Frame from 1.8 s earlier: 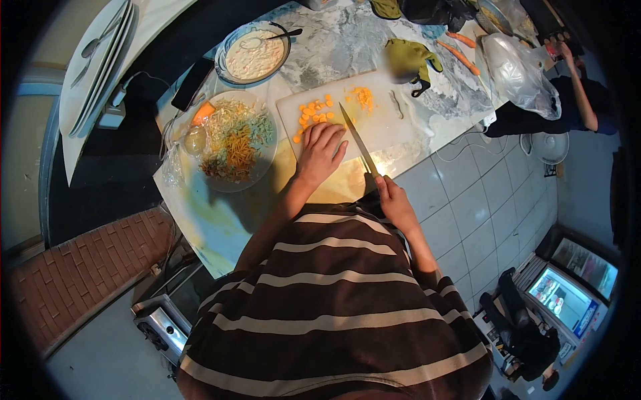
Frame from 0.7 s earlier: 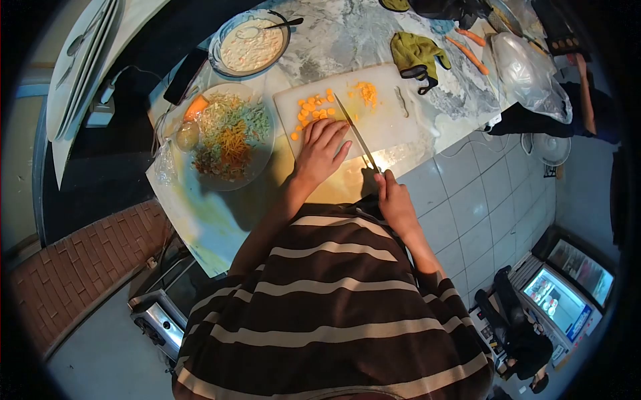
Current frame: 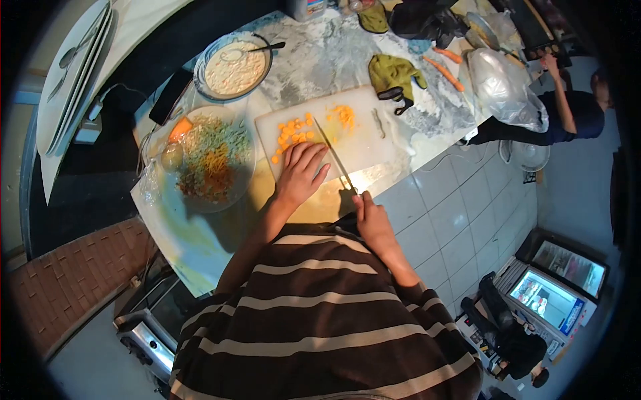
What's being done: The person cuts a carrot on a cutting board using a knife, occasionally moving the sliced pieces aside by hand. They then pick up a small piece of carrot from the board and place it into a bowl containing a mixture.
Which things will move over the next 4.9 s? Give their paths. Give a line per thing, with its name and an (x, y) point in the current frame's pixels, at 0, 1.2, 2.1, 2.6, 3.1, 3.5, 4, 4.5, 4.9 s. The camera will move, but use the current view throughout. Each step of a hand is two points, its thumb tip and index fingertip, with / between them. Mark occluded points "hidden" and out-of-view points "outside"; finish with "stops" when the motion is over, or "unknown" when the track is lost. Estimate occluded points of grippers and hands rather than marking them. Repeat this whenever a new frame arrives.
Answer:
kitchen knife: (338, 161) (343, 171) (344, 168) (339, 161) (339, 160) (337, 160) (341, 163) (354, 157) (363, 150)
left hand: (327, 163)/(327, 145) (328, 166)/(326, 146) (329, 165)/(327, 147) (326, 164)/(325, 146) (328, 164)/(324, 146) (326, 163)/(324, 144) (328, 163)/(327, 144) (333, 157)/(332, 139) (331, 129)/(327, 118)
right hand: (355, 196)/(362, 199) (360, 204)/(363, 209) (363, 198)/(365, 204) (355, 194)/(360, 199) (356, 191)/(361, 197) (353, 192)/(361, 196) (359, 192)/(362, 190) (376, 185)/(374, 199) (384, 180)/(380, 201)

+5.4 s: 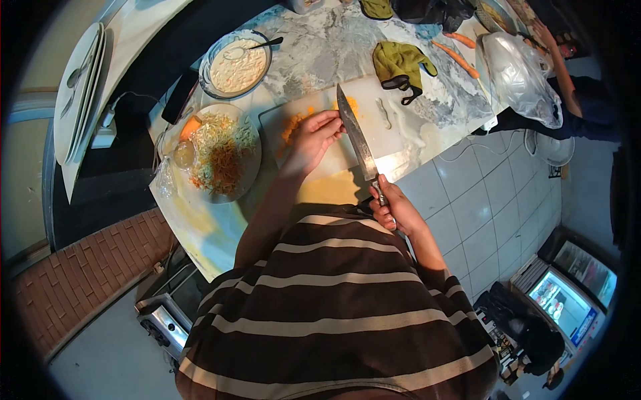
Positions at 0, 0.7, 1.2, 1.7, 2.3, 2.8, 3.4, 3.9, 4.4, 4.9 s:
kitchen knife: (360, 142) (367, 146) (361, 158) (354, 159) (353, 155) (352, 155) (351, 156) (351, 156) (358, 154) (352, 158)
left hand: (337, 120)/(345, 112) (346, 114)/(352, 108) (326, 124)/(328, 118) (335, 154)/(334, 137) (338, 155)/(334, 134) (336, 153)/(330, 132) (333, 152)/(327, 135) (335, 153)/(332, 135) stops
right hand: (381, 170)/(378, 194) (385, 176)/(377, 199) (377, 186)/(379, 190) (373, 189)/(376, 193) stops

